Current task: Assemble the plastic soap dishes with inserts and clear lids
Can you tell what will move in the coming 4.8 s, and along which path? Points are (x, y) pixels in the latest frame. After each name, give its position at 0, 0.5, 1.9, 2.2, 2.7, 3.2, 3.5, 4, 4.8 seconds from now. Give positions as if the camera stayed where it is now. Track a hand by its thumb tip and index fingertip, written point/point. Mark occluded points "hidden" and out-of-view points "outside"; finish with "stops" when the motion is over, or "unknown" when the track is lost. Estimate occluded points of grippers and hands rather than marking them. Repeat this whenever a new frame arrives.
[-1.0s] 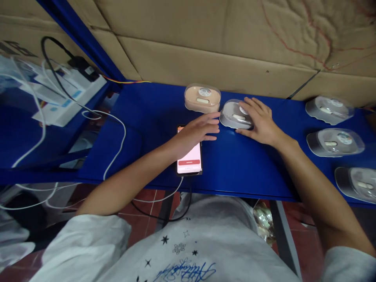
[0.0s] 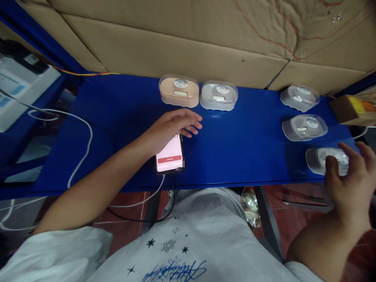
clear lid with round sticker: (329, 159) (314, 155) (214, 132) (223, 120) (219, 116) stops
grey slotted soap dish insert: (326, 163) (312, 157) (213, 140) (211, 144) (212, 141) (212, 137) (211, 137) (218, 137) (224, 128)
cream soap dish base tray: hidden hidden (212, 140) (209, 144) (211, 140) (211, 136) (210, 141) (207, 151) (215, 161)
left hand: (200, 118)/(201, 121) (202, 121)/(203, 124) (211, 155)/(211, 114) (209, 164)/(213, 120) (209, 156)/(211, 124) (212, 155)/(212, 120) (212, 155)/(212, 120) (211, 157)/(211, 120) (206, 184)/(224, 133)
right hand: (323, 160)/(339, 141) (288, 156)/(309, 140) (224, 146)/(215, 121) (224, 132)/(223, 109) (235, 126)/(224, 108) (224, 145)/(217, 137) (218, 152)/(211, 141) (220, 148)/(224, 141) (232, 130)/(230, 128)

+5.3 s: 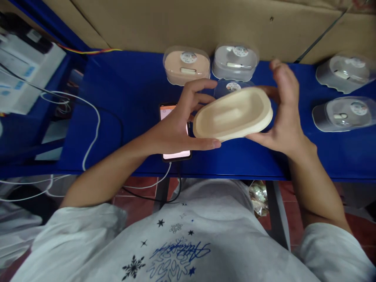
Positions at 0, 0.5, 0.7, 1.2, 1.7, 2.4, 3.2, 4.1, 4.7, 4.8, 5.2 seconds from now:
clear lid with round sticker: (233, 88) (233, 88) (239, 91) (248, 96) (240, 87) (234, 94) (219, 102) (237, 97) stops
grey slotted soap dish insert: (234, 119) (231, 125) (230, 128) (230, 128) (230, 128) (230, 128) (230, 128) (217, 131) (231, 113) (226, 115) (217, 117)
cream soap dish base tray: (233, 114) (224, 118) (215, 103) (200, 95) (205, 114) (207, 106) (210, 108) (192, 82) (208, 116) (211, 119) (215, 119)
left hand: (224, 150)/(222, 85) (207, 101)/(225, 109) (196, 95)/(212, 93) (182, 72)/(194, 71) (186, 74)/(205, 80) (190, 94)/(187, 78) (188, 85)/(203, 86) (169, 70)/(170, 53) (199, 93)/(205, 87) (201, 95)/(208, 89) (211, 107)/(209, 89)
right hand: (237, 136)/(271, 68) (246, 122)/(236, 111) (246, 113)/(239, 86) (247, 113)/(250, 84) (257, 100)/(259, 73) (250, 116)/(253, 85) (231, 127)/(232, 97) (224, 154)/(214, 127) (229, 146)/(229, 110) (227, 147)/(226, 110) (221, 147)/(220, 111)

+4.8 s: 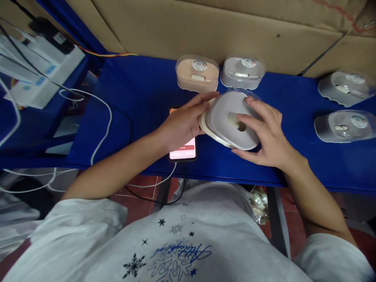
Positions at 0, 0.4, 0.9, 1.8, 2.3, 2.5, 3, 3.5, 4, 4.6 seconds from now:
clear lid with round sticker: (245, 105) (245, 105) (244, 99) (225, 113) (225, 114) (224, 113) (223, 114) (230, 110) (218, 94) (218, 94)
grey slotted soap dish insert: (235, 121) (227, 122) (218, 106) (222, 120) (222, 119) (221, 119) (221, 119) (230, 114) (218, 98) (218, 98)
cream soap dish base tray: (222, 123) (227, 123) (217, 106) (223, 120) (223, 120) (222, 120) (222, 119) (232, 115) (218, 99) (218, 99)
clear lid with round sticker: (347, 125) (347, 125) (347, 125) (347, 125) (347, 125) (347, 125) (347, 125) (347, 125) (347, 125) (310, 124)
grey slotted soap dish insert: (342, 128) (342, 128) (342, 128) (342, 128) (342, 128) (342, 128) (342, 128) (342, 128) (342, 128) (305, 129)
left hand: (212, 101)/(219, 96) (221, 112)/(219, 96) (203, 94)/(206, 82) (206, 98)/(216, 103) (207, 97)/(212, 99) (211, 97)/(214, 95) (211, 101)/(217, 97) (208, 94)/(210, 72) (213, 103)/(216, 99) (215, 112)/(218, 114)
right hand: (232, 151)/(235, 116) (226, 151)/(229, 116) (234, 136)/(238, 101) (232, 139)/(234, 102) (229, 141)/(232, 103) (227, 140)/(231, 103) (223, 143)/(228, 104) (232, 133)/(232, 103) (270, 107)/(273, 90) (299, 118)/(309, 102)

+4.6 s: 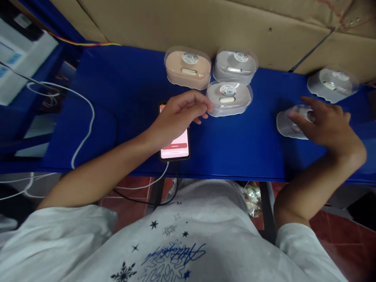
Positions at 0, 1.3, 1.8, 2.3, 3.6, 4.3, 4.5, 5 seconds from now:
clear lid with round sticker: (300, 120) (253, 102) (261, 94) stops
grey slotted soap dish insert: (295, 125) (231, 127) (227, 127) (221, 130) (236, 120) (237, 118) stops
cream soap dish base tray: hidden (229, 127) (228, 128) (222, 136) (231, 148) (239, 120) (237, 116) (201, 75)
left hand: (206, 108)/(210, 111) (214, 143)/(225, 129) (213, 141)/(220, 129) (218, 145)/(224, 122) (217, 161)/(220, 162) (218, 118)/(220, 96) (210, 98)/(222, 105) (179, 69)/(190, 52)
right hand: (290, 113)/(299, 98) (251, 120)/(262, 90) (242, 130)/(239, 113) (224, 145)/(216, 134) (241, 135)/(236, 119) (240, 146)/(239, 130) (232, 146)/(230, 133) (238, 118)/(246, 117)

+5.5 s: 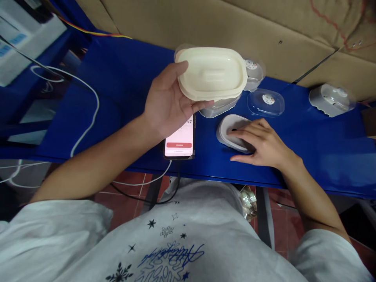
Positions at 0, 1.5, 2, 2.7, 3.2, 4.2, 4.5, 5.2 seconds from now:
clear lid with round sticker: (266, 103) (266, 103) (266, 103) (266, 103) (266, 103) (261, 108) (256, 108) (241, 120)
grey slotted soap dish insert: (236, 133) (232, 138) (250, 119) (242, 116) (237, 117) (233, 125) stops
cream soap dish base tray: (211, 74) (211, 79) (226, 115) (223, 114) (224, 114) (230, 125) stops
left hand: (191, 65)/(203, 66) (193, 67)/(206, 66) (230, 109)/(236, 123) (230, 109)/(239, 113) (233, 121)/(233, 117) (222, 99)/(229, 110) (227, 110)/(232, 116) (230, 114)/(232, 118)
right hand: (231, 157)/(230, 138) (230, 158)/(225, 143) (236, 147)/(238, 131) (238, 141)/(233, 127) (234, 142)/(225, 129) (253, 120)/(263, 99) (257, 131)/(262, 96) (237, 147)/(249, 107)

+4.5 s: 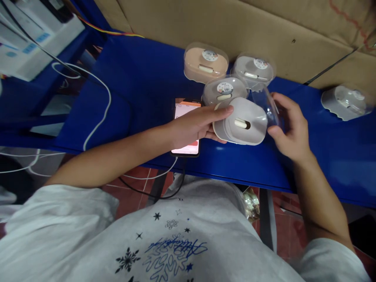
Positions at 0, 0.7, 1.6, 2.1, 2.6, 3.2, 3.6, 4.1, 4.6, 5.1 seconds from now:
clear lid with round sticker: (266, 107) (250, 119) (249, 117) (241, 123) (255, 132) (251, 127) (244, 116) (261, 118) (254, 122) (251, 118)
grey slotted soap dish insert: (241, 122) (242, 122) (241, 120) (238, 118) (254, 119) (249, 119) (243, 121) (256, 133) (251, 137) (249, 133)
cream soap dish base tray: (240, 123) (239, 121) (241, 121) (236, 114) (255, 104) (246, 121) (239, 121) (254, 144) (250, 148) (248, 143)
left hand: (236, 107)/(240, 114) (239, 112)/(241, 117) (236, 105)/(237, 113) (237, 132)/(235, 105) (232, 154)/(249, 103) (244, 140)/(244, 107) (239, 106)/(236, 104) (240, 111)/(250, 111) (236, 153)/(246, 115) (236, 145)/(248, 105)
right hand: (265, 131)/(273, 95) (243, 146)/(259, 106) (237, 145)/(260, 104) (238, 152)/(261, 107) (251, 153)/(283, 98) (258, 146)/(271, 100) (253, 156)/(278, 96) (249, 149)/(274, 107) (251, 156)/(264, 115) (250, 152)/(274, 107)

